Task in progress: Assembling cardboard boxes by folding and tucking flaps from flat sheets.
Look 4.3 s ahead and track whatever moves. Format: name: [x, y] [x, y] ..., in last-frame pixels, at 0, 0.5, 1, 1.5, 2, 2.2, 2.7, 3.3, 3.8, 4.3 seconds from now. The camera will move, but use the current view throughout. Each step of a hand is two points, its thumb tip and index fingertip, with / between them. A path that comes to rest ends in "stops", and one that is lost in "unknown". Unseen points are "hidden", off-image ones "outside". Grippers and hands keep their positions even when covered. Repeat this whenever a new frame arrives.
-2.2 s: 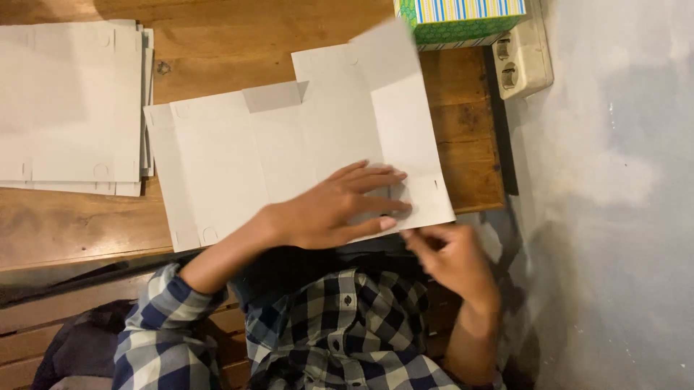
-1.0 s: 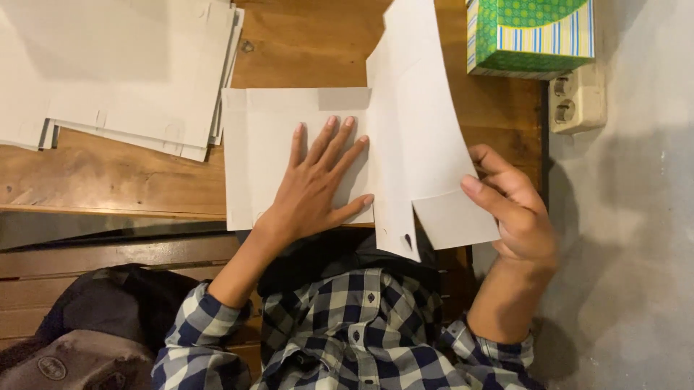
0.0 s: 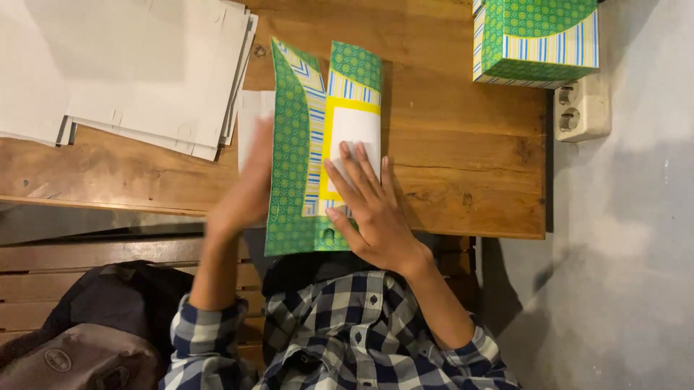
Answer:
green patterned cardboard box blank with white inside: [325, 152] [322, 158] [325, 158] [331, 144] stops
left hand: [290, 162]/[301, 103] [317, 147]/[320, 109] [354, 164]/[363, 125] [374, 178]/[373, 105] [385, 180]/[388, 108] [388, 181]/[386, 97] [387, 183]/[383, 92] [385, 184]/[382, 89] [382, 193]/[382, 89] [381, 194]/[381, 90]
right hand: [327, 208]/[322, 163] [323, 218]/[316, 185] [360, 215]/[355, 185] [383, 181]/[380, 145] [390, 171]/[390, 150] [387, 169]/[395, 151] [388, 130]/[405, 113] [383, 93]/[408, 86] [388, 131]/[411, 112] [390, 167]/[411, 145]

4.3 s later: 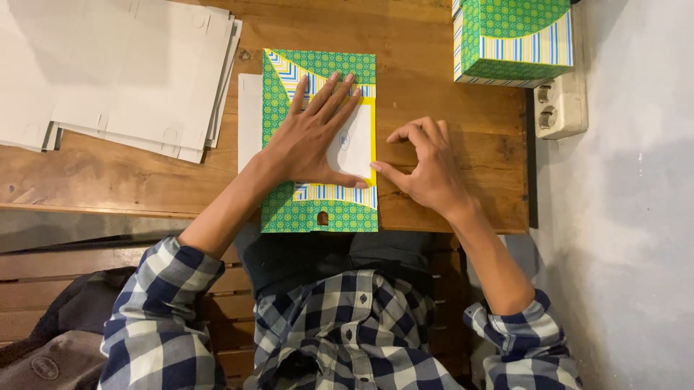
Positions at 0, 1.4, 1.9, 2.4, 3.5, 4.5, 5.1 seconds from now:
green patterned cardboard box blank with white inside: [317, 143] [317, 145] [319, 150] [330, 163] [332, 159] stops
left hand: [364, 192]/[361, 91] [361, 158]/[359, 118] [361, 185]/[366, 124] [369, 197]/[376, 139] [368, 191]/[376, 133] stops
right hand: [373, 166]/[392, 144] [373, 99]/[384, 95] [377, 123]/[380, 104] [389, 172]/[394, 153] [386, 118]/[395, 104] [386, 193]/[391, 172] [388, 144]/[392, 122]

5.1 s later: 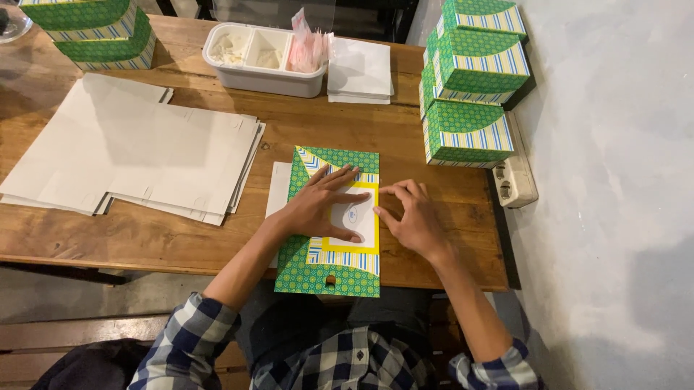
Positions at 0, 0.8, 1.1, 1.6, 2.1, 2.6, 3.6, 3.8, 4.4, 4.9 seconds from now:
green patterned cardboard box blank with white inside: [330, 220] [330, 219] [330, 220] [331, 221] [330, 220] [324, 225] [321, 230] [321, 231] [360, 211] [368, 218]
left hand: [361, 244]/[367, 199] [360, 245]/[366, 199] [360, 244]/[366, 199] [361, 244]/[366, 199] [361, 244]/[368, 198] [294, 200]/[287, 179] [276, 293]/[266, 291] [278, 289]/[281, 297] [395, 273]/[377, 270] [462, 270]/[441, 274]
right hand: [377, 210]/[380, 193] [376, 203]/[382, 187] [376, 222]/[382, 202] [375, 248]/[380, 226] [376, 220]/[379, 199] [368, 216]/[379, 190] [343, 245]/[360, 211] [343, 244]/[360, 211] [418, 232]/[409, 208] [450, 239]/[432, 218]

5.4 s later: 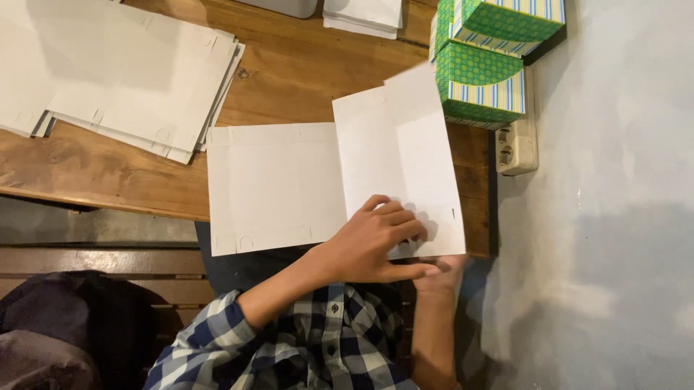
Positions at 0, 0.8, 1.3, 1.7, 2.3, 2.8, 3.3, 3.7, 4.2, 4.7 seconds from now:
green patterned cardboard box blank with white inside: [345, 179] [333, 182] [333, 180] [342, 179] [365, 176] [367, 176] [371, 178] stops
left hand: [431, 272]/[417, 242] [221, 232]/[215, 232] [246, 229]/[225, 206] [190, 243]/[246, 169] [332, 229]/[347, 183] [363, 235]/[351, 184] [326, 189]/[317, 147] [323, 142]/[302, 101] [329, 191]/[309, 144] [344, 258]/[323, 206]
right hand: [479, 212]/[455, 190] [299, 215]/[302, 182] [290, 212]/[292, 176] [289, 210]/[292, 175] [411, 182]/[387, 155] [406, 182]/[423, 147] [341, 191]/[340, 162] stops

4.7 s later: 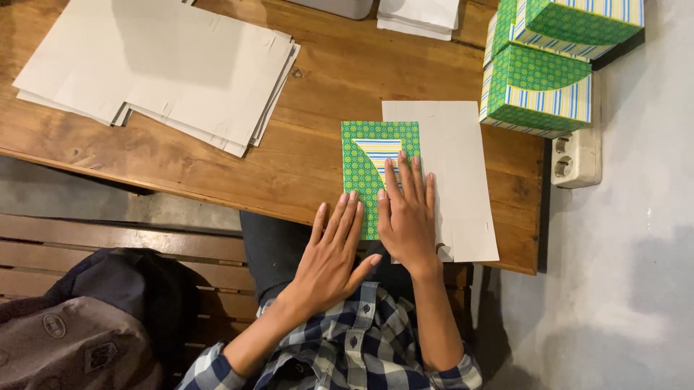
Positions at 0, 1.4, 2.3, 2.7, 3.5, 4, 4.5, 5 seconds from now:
left hand: [382, 259]/[364, 207] [385, 153]/[359, 111] [380, 247]/[354, 190] [379, 231]/[355, 177] [386, 183]/[362, 137] [387, 165]/[359, 119] [375, 233]/[352, 180] [377, 215]/[355, 166]

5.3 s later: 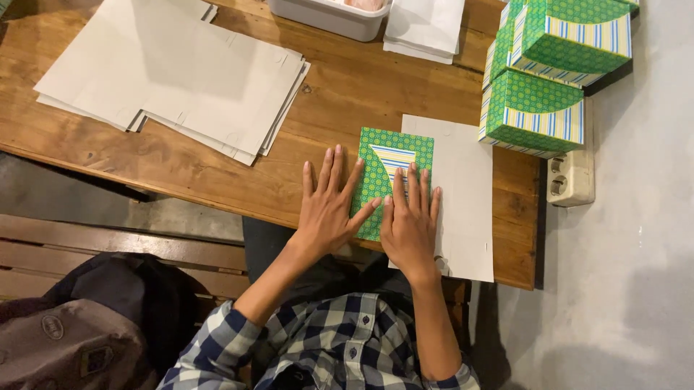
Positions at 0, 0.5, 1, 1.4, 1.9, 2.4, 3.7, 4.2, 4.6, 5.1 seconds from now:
green patterned cardboard box blank with white inside: [425, 195] [424, 197] [414, 189] [402, 186] [404, 186] [403, 186] [371, 175] [355, 174] [359, 169] [367, 167]
left hand: [381, 204]/[363, 161] [377, 206]/[361, 159] [360, 218]/[343, 169] [391, 227]/[383, 173] [403, 237]/[382, 173] [413, 235]/[383, 166] [296, 175]/[277, 139] [280, 178]/[258, 149] [403, 277]/[409, 234] [409, 235]/[415, 225]
right hand: [386, 199]/[395, 170] [386, 201]/[396, 171] [376, 195]/[388, 165] [408, 191]/[412, 163] [438, 207]/[441, 185] [436, 207]/[438, 185] [411, 207]/[419, 178] [422, 203]/[420, 182] [458, 230]/[460, 209] [460, 249]/[452, 233]

